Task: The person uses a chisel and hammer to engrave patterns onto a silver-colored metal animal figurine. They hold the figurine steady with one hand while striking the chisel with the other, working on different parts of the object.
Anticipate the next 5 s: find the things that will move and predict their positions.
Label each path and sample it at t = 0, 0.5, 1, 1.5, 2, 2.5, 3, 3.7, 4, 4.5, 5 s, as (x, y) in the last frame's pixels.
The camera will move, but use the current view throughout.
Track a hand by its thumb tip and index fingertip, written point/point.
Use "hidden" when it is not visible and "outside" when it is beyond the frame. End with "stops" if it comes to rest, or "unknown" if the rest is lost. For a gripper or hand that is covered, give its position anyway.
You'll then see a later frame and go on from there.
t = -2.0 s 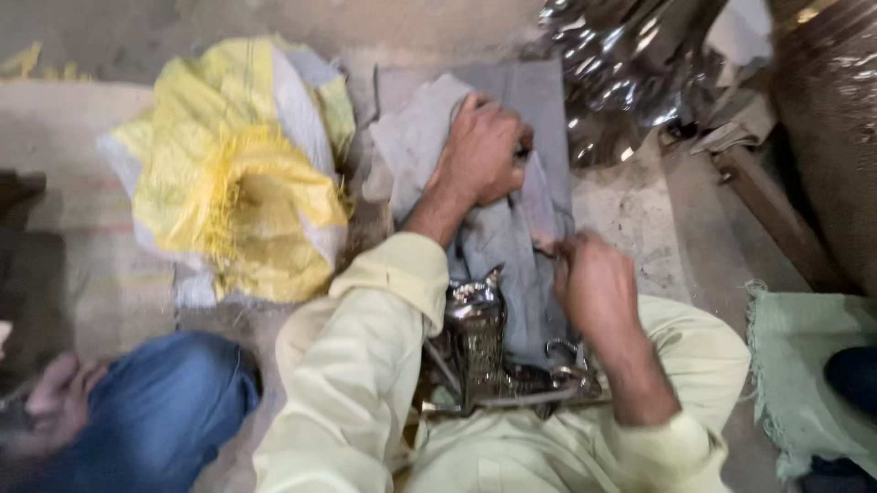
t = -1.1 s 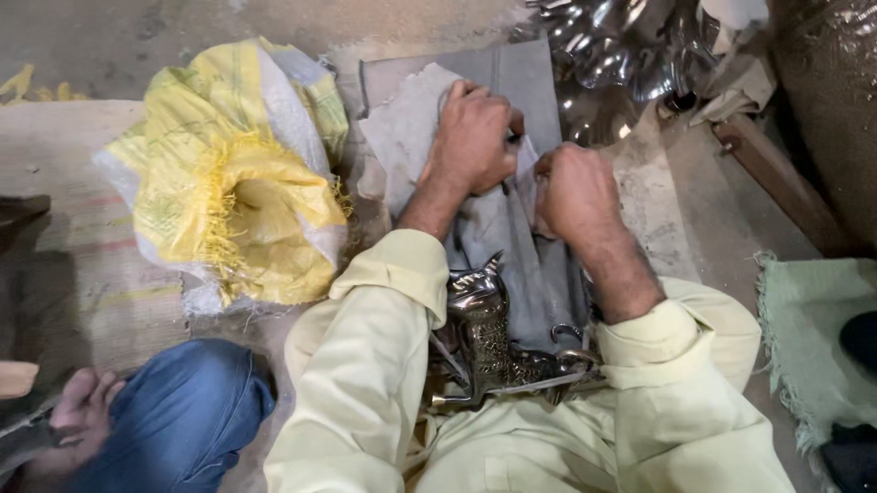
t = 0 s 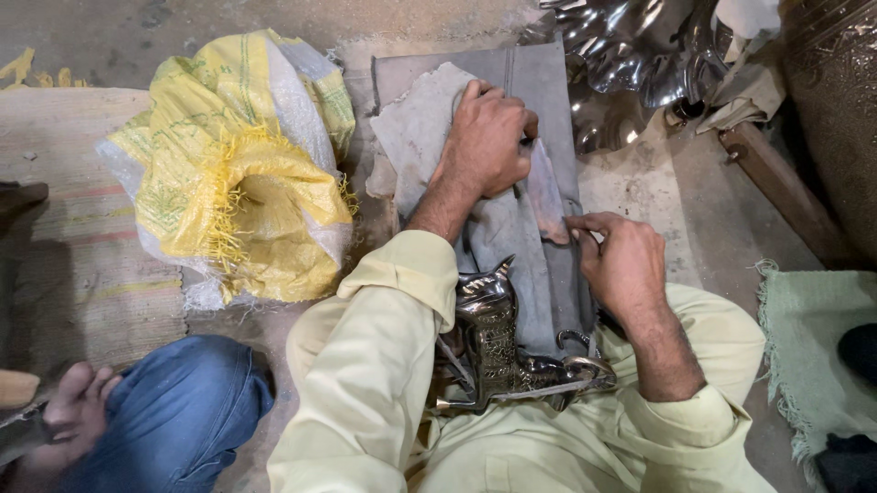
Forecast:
thin metal chisel with brown handle: (573, 230) hidden hidden hidden hidden hidden hidden hidden (576, 185) (582, 273) (464, 283)
left hand: (513, 155)/(526, 139) (518, 156)/(529, 140) (517, 153)/(527, 136) (524, 151)/(531, 136) (528, 153)/(534, 136) (526, 147)/(537, 134) (531, 155)/(537, 134) (531, 150)/(538, 137) (542, 137)/(540, 122) (543, 222)/(521, 216) (425, 302)/(420, 279)
right hand: (580, 236)/(573, 224) (581, 221)/(564, 208) (577, 212)/(565, 201) (584, 216)/(570, 207) (586, 206)/(573, 191) (586, 210)/(575, 199) (588, 211)/(575, 197) (587, 221)/(580, 211) (588, 194)/(578, 171) (630, 249)/(636, 237) (606, 235)/(591, 239)

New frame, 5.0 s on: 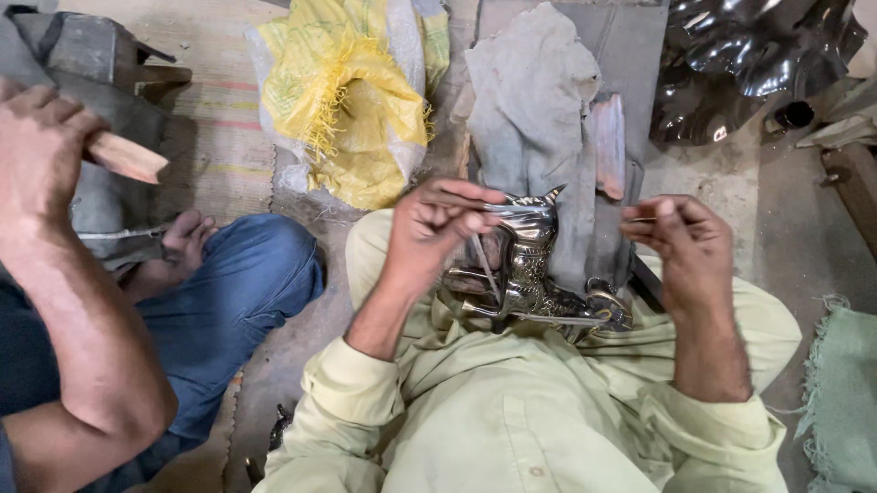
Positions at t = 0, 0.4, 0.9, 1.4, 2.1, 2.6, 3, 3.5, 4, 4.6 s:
thin metal chisel with brown handle: (518, 210) (451, 201) (510, 181) (551, 197) (588, 189) (596, 193) (585, 198) (574, 198) (599, 195) (601, 209)
dark flat wooden mallet stick: (645, 282) (631, 258) (707, 219) (678, 186) (715, 156) (680, 188) (727, 156) (717, 162) (726, 166) (696, 209)
left hand: (479, 218)/(480, 198) (460, 209)/(453, 180) (536, 217)/(523, 180) (558, 218)/(546, 192) (575, 222)/(571, 191) (572, 224)/(578, 193) (570, 228)/(567, 199) (575, 227)/(563, 195) (573, 221)/(581, 193) (569, 227)/(583, 208)
right hand: (663, 208)/(647, 209) (629, 281)/(631, 241) (696, 255)/(673, 233) (668, 233)/(681, 196) (722, 188)/(736, 156) (702, 226)/(714, 195) (718, 199)/(751, 176) (724, 192)/(747, 158) (727, 224)/(745, 187) (674, 260)/(685, 235)

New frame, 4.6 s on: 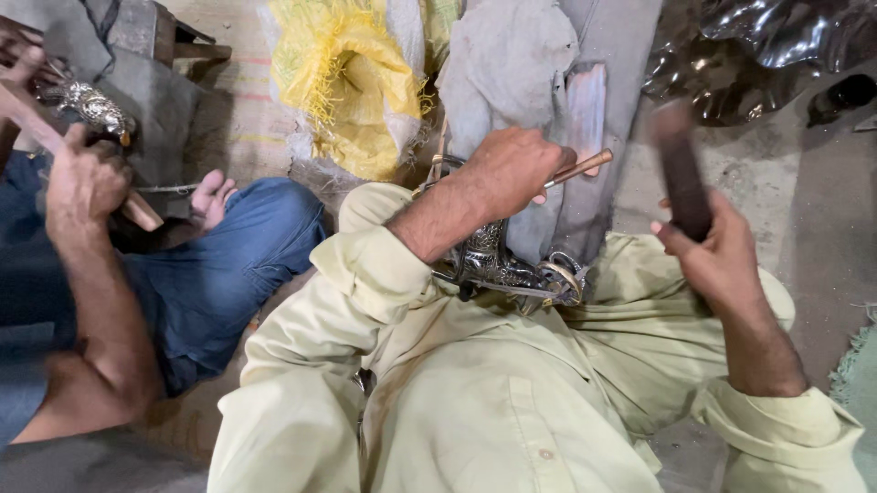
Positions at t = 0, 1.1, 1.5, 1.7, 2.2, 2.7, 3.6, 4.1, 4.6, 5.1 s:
thin metal chisel with brown handle: (577, 170) (515, 157) (553, 169) (575, 176) (575, 164) (570, 176) (570, 169) (549, 174) (514, 182) (499, 155)
dark flat wooden mallet stick: (682, 174) (651, 175) (686, 150) (701, 162) (708, 206) (664, 192) (743, 159) (663, 178) (628, 172) (670, 152)
left hand: (544, 188)/(559, 168) (527, 185)/(511, 159) (540, 196)/(535, 170) (537, 189)/(561, 169) (546, 192)/(561, 161) (538, 199)/(557, 166) (538, 194)/(551, 164) (530, 197)/(527, 173) (526, 202)/(525, 179) (512, 184)/(503, 159)
right hand: (657, 227)/(672, 202) (687, 208)/(693, 174) (654, 194)/(686, 181) (689, 201)/(720, 180) (660, 234)/(678, 214) (663, 229)/(686, 200) (690, 205)/(722, 180) (681, 205)/(691, 179) (683, 190)/(680, 164) (677, 200)/(699, 160)

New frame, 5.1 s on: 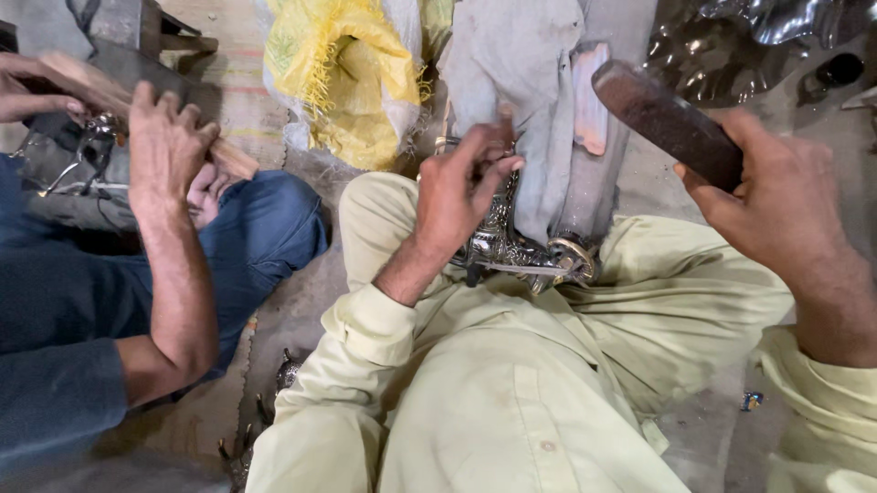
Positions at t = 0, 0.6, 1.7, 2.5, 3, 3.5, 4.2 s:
thin metal chisel with brown handle: (504, 134) (508, 159) (562, 154) (508, 145) (554, 136) (560, 135) (569, 140)
dark flat wooden mallet stick: (674, 127) (617, 128) (685, 145) (644, 100) (660, 115) (672, 117) (695, 101)
left hand: (518, 164)/(508, 138) (522, 171)/(511, 151) (538, 177)/(548, 150) (519, 165)/(506, 144) (545, 164)/(541, 133) (541, 163)/(544, 132) (551, 168)/(551, 142)
right hand: (683, 175)/(704, 134) (684, 146)/(682, 101) (705, 174)/(725, 142) (662, 109)/(672, 64) (719, 150)/(716, 105) (716, 150)/(720, 99) (712, 138)/(726, 100)

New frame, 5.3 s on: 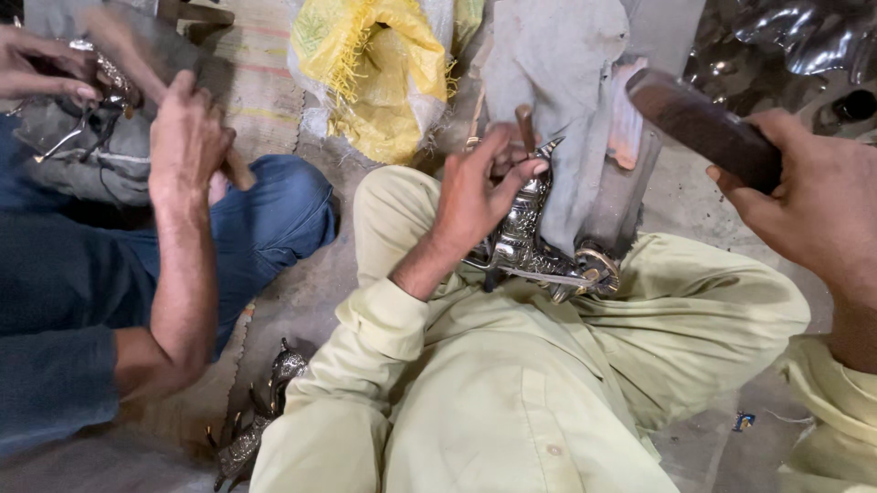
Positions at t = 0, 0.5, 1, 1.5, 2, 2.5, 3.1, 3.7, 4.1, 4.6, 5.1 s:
thin metal chisel with brown handle: (528, 134) (539, 162) (548, 146) (539, 150) (542, 155) (550, 157) (481, 130) (515, 114) (545, 106) (560, 129) (576, 154)
dark flat wooden mallet stick: (710, 131) (610, 121) (706, 72) (649, 99) (655, 97) (655, 115) (604, 105) (552, 18) (678, 19) (714, 89) (708, 168)
left hand: (541, 162)/(523, 136) (540, 178)/(527, 160) (532, 173)/(543, 140) (546, 180)/(535, 155) (551, 173)/(535, 157) (542, 174)/(544, 144) (515, 153)/(497, 133) (531, 149)/(517, 121) (544, 153)/(540, 116) (546, 162)/(553, 128) (540, 176)/(568, 146)
right hand: (714, 175)/(747, 145) (692, 136)/(673, 89) (732, 122)/(744, 71) (712, 126)/(694, 75) (712, 117)/(708, 73) (744, 118)/(723, 78) (651, 129)/(650, 82) (630, 38)/outside (722, 70)/(725, 16) (743, 131)/(745, 78) (749, 211)/(766, 173)

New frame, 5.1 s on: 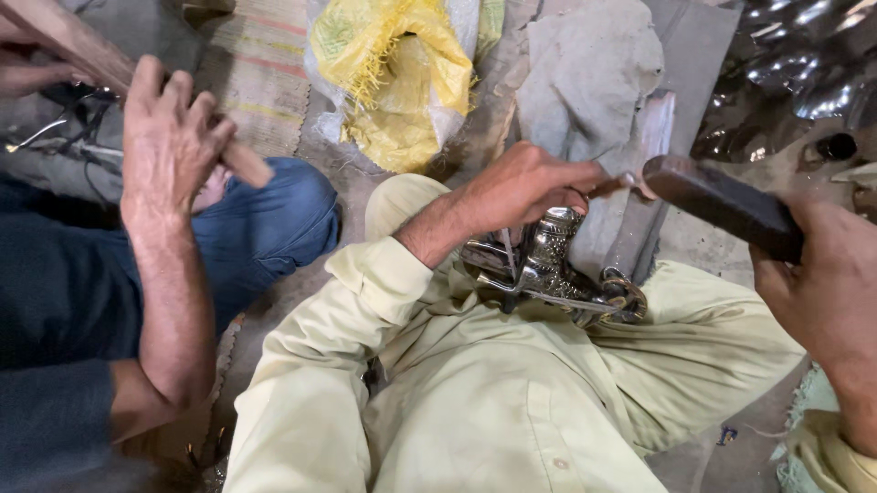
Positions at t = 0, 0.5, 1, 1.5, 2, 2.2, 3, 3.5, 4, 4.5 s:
thin metal chisel with brown handle: (608, 186) (616, 201) (537, 158) (580, 177) (610, 198) (614, 198) (565, 156) (556, 163) (604, 173) (613, 178)
dark flat wooden mallet stick: (726, 207) (760, 226) (717, 156) (765, 141) (728, 216) (731, 216) (751, 205) (660, 128) (724, 163) (741, 196)
left hand: (569, 204)/(602, 179) (569, 207)/(608, 191) (557, 190)/(539, 174) (558, 198)/(575, 168) (578, 209)/(607, 187) (582, 209)/(610, 188) (572, 189)/(572, 162) (567, 192)/(555, 171) (587, 200)/(597, 168) (594, 203)/(610, 167)
right hand: (763, 250)/(783, 217) (765, 249)/(783, 228) (716, 190)/(749, 149) (761, 181)/(778, 141) (770, 243)/(785, 215) (776, 260)/(793, 235) (752, 235)/(781, 222) (749, 161)/(728, 91) (776, 195)/(774, 148) (748, 236)/(770, 207)

